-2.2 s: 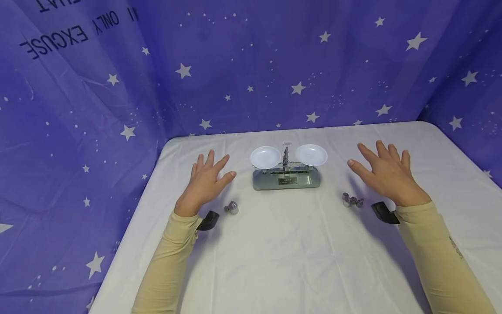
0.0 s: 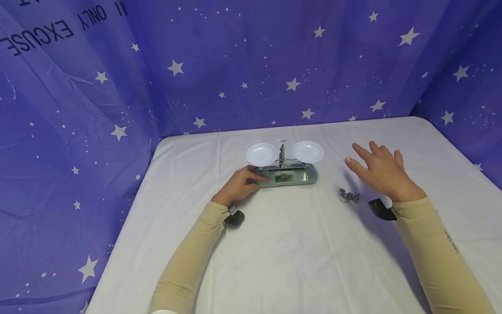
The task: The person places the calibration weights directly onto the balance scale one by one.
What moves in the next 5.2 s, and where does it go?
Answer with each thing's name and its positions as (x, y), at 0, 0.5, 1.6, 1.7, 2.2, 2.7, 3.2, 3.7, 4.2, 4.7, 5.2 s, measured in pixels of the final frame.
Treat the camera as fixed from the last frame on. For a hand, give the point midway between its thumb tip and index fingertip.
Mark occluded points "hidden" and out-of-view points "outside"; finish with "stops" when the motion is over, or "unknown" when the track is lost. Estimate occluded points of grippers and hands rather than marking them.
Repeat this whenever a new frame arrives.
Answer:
larger steel calibration weight: (342, 192) (342, 192) (342, 192) (342, 192) (342, 192) (345, 197) (345, 188) (344, 184) (340, 178) (336, 165) (327, 144)
right hand: (351, 152) (354, 164) (344, 202) (344, 203) (344, 204) (343, 203) (344, 191) (344, 186) (340, 182) (337, 169) (328, 148)

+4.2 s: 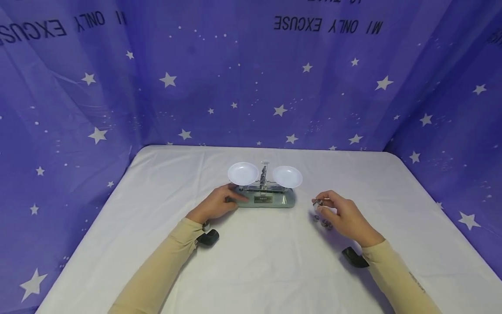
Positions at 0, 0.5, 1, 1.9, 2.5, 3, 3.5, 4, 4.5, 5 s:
larger steel calibration weight: (318, 203) (315, 190) (308, 169) (294, 164) (288, 168) (282, 173) stops
right hand: (318, 206) (316, 193) (309, 173) (294, 165) (287, 169) (282, 173) (282, 175) (285, 174) (298, 176) (311, 185)

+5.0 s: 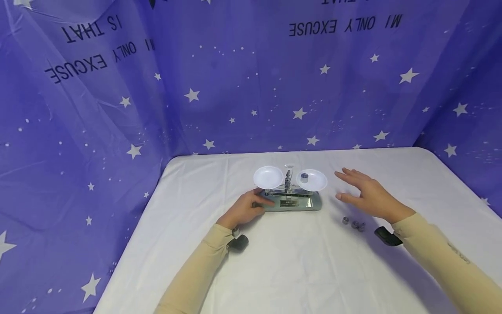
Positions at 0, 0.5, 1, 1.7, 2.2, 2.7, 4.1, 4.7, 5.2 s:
right hand: (335, 186) (354, 192) (354, 196) (350, 207) (346, 221) (343, 224) (341, 226) (340, 225) (342, 216)

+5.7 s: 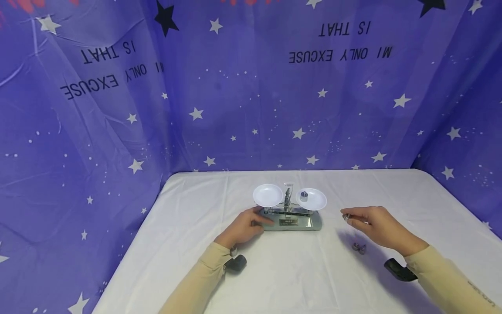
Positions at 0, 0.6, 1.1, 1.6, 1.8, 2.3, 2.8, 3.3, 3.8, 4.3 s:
small steel calibration weight: (346, 216) (343, 200) (339, 189) (330, 183) (326, 183) (319, 187) (315, 190) (312, 193) stops
right hand: (345, 219) (342, 202) (337, 191) (329, 184) (325, 183) (315, 188) (312, 190) (310, 192) stops

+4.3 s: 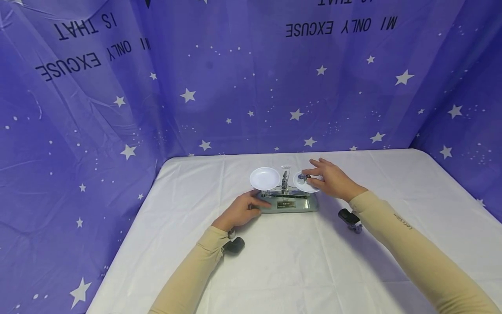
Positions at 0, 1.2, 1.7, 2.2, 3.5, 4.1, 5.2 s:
small steel calibration weight: (352, 226) (352, 226) (352, 226) (352, 226) (352, 224) (351, 209) (342, 176)
right hand: (305, 177) (345, 189) (358, 212) (353, 224) (350, 228) (349, 210) (341, 176)

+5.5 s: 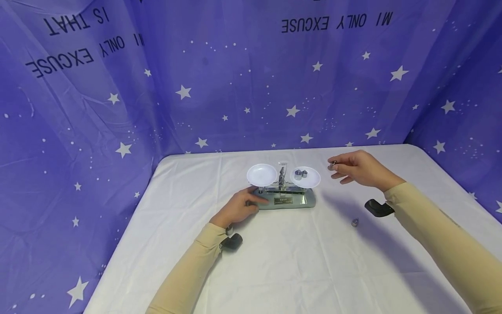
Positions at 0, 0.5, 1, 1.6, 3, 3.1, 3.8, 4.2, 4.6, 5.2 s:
small steel calibration weight: (332, 167) (320, 163) (313, 166) (311, 170) stops
right hand: (331, 166) (318, 165) (311, 167) (309, 170) (307, 172) (307, 172) (319, 170) (334, 176) (353, 189) (356, 214)

